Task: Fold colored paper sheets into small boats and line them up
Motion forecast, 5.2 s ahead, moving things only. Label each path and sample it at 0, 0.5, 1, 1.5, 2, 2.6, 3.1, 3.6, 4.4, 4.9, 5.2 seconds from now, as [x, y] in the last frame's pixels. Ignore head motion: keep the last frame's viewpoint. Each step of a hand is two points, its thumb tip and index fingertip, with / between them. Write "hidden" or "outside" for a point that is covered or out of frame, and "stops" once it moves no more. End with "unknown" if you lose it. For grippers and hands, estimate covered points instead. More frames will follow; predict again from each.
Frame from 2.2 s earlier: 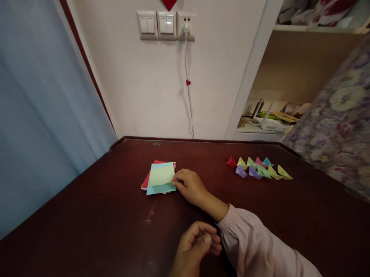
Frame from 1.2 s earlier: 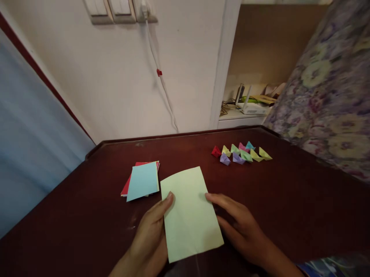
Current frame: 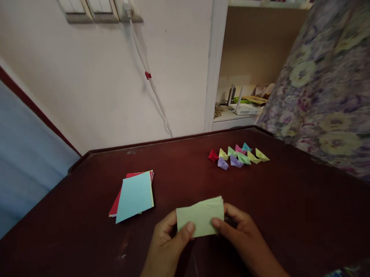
light green paper sheet: [201, 217] [200, 224] [205, 213] [203, 211] [202, 209] [206, 240] [213, 273] outside [210, 239] [202, 253] [212, 257]
left hand: [196, 219]/[199, 211] [192, 219]/[192, 220] [200, 222]/[191, 201] [196, 215]/[188, 199] [198, 220]/[199, 209] [199, 249]/[200, 231] outside/[208, 271] outside/[194, 249] outside [193, 263]/[185, 235] [201, 276]/[191, 246]
right hand: [211, 218]/[208, 216] [211, 223]/[215, 232] [213, 214]/[209, 211] [209, 220]/[208, 226] [214, 217]/[210, 219] [223, 265]/[210, 272] outside/[232, 251] outside/[210, 271] [232, 251]/[224, 257] [240, 265]/[236, 257] outside/[237, 251]

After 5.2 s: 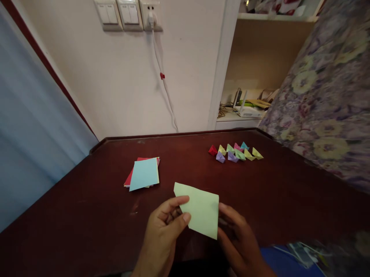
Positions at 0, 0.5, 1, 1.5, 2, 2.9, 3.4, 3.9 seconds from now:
light green paper sheet: [199, 209] [201, 209] [202, 208] [202, 209] [203, 211] [201, 223] [198, 219] [199, 221]
left hand: [190, 212]/[186, 199] [199, 227]/[200, 210] [200, 226]/[200, 211] [199, 227]/[201, 219] [197, 227]/[204, 223] [191, 224]/[191, 223] [188, 219]/[188, 217] [187, 220]/[186, 225]
right hand: [217, 230]/[218, 208] [207, 226]/[208, 229] [204, 216]/[215, 196] [211, 217]/[211, 209] [209, 219]/[217, 215] [208, 224]/[211, 226] [205, 217]/[204, 218] [209, 217]/[209, 229]

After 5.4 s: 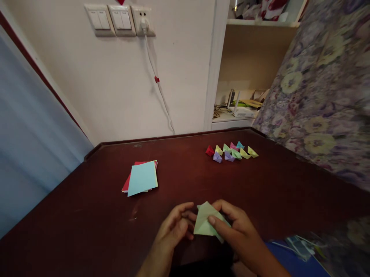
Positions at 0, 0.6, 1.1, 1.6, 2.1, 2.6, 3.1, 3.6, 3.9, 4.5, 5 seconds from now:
light green paper sheet: [207, 220] [196, 223] [199, 227] [199, 226] [199, 228] [201, 227] [198, 237] [197, 227] [198, 225] [202, 228] [202, 229]
left hand: [188, 218]/[194, 206] [192, 216]/[190, 214] [188, 215]/[187, 216] [188, 222]/[181, 221] [181, 223]/[181, 223] [174, 212]/[176, 204] [196, 228]/[195, 238] [197, 219]/[195, 233] [196, 219]/[196, 231] [200, 224]/[201, 235] [201, 223]/[201, 237]
right hand: [207, 216]/[208, 224] [204, 218]/[204, 220] [210, 221]/[205, 224] [209, 217]/[212, 225] [208, 217]/[209, 221] [211, 217]/[211, 220] [203, 231]/[199, 222] [206, 217]/[210, 216] [207, 217]/[203, 218] [205, 217]/[208, 226] [206, 215]/[207, 223]

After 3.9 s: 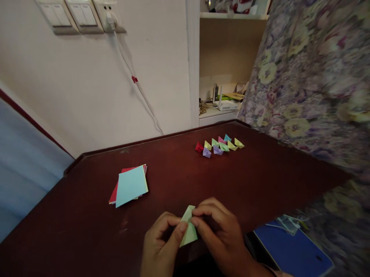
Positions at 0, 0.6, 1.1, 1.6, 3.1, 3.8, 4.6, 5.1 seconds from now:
light green paper sheet: [188, 228] [192, 231] [193, 231] [196, 240] [196, 249] [184, 224] [185, 234] [182, 234]
left hand: [186, 221]/[188, 233] [190, 226]/[192, 238] [191, 225]/[192, 239] [194, 226]/[193, 243] [194, 232]/[189, 252] [179, 217]/[169, 207] [194, 235]/[188, 219] [187, 229]/[188, 233]
right hand: [196, 218]/[192, 220] [194, 219]/[198, 227] [195, 217]/[197, 224] [195, 219]/[205, 218] [201, 216]/[201, 235] [197, 215]/[202, 226] [191, 224]/[196, 232] [197, 227]/[207, 228]

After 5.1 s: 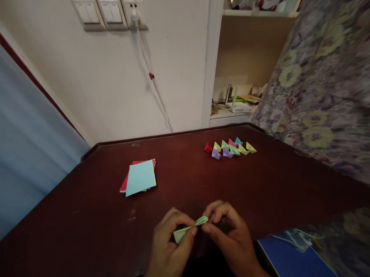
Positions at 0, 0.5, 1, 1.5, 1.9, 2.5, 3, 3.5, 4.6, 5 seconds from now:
light green paper sheet: [190, 229] [190, 230] [190, 229] [189, 229] [188, 231] [186, 232] [187, 228] [186, 228] [192, 244] [199, 219]
left hand: [194, 224]/[195, 229] [192, 227]/[196, 236] [190, 228]/[199, 233] [197, 228]/[198, 231] [200, 228]/[194, 215] [198, 226]/[192, 215] [198, 229]/[195, 220] [196, 230]/[196, 222] [201, 244]/[205, 217] [169, 205]/[190, 205]
right hand: [205, 224]/[215, 227] [213, 226]/[204, 225] [209, 226]/[203, 230] [211, 227]/[203, 234] [209, 212]/[206, 206] [205, 223]/[199, 222] [205, 222]/[200, 222] [206, 222]/[203, 229] [206, 237]/[195, 230] [208, 209]/[212, 214]

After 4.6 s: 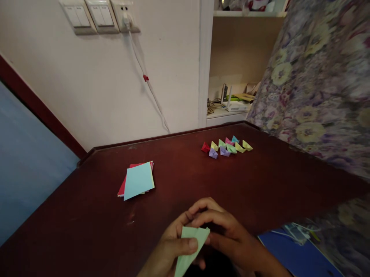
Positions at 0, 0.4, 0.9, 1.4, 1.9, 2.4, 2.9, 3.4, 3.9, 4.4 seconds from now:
light green paper sheet: [191, 245] [198, 219] [198, 224] [192, 222] [190, 227] [196, 225] [202, 250] [204, 244] [202, 229] [197, 220]
left hand: [199, 244]/[204, 217] [167, 207]/[189, 206] [196, 220]/[192, 225] [195, 221]/[190, 227] [196, 222]/[191, 230] [197, 230]/[201, 222] outside/[198, 244] [207, 249]/[209, 253] [201, 242]/[204, 253] [198, 220]/[190, 204]
right hand: [204, 237]/[193, 231] [206, 209]/[211, 214] [203, 208]/[205, 213] [204, 218]/[196, 214] [207, 223]/[194, 223] [199, 226]/[201, 227] [205, 242]/[204, 245] [209, 247]/[208, 246] [206, 244]/[204, 245] [202, 228]/[200, 205]

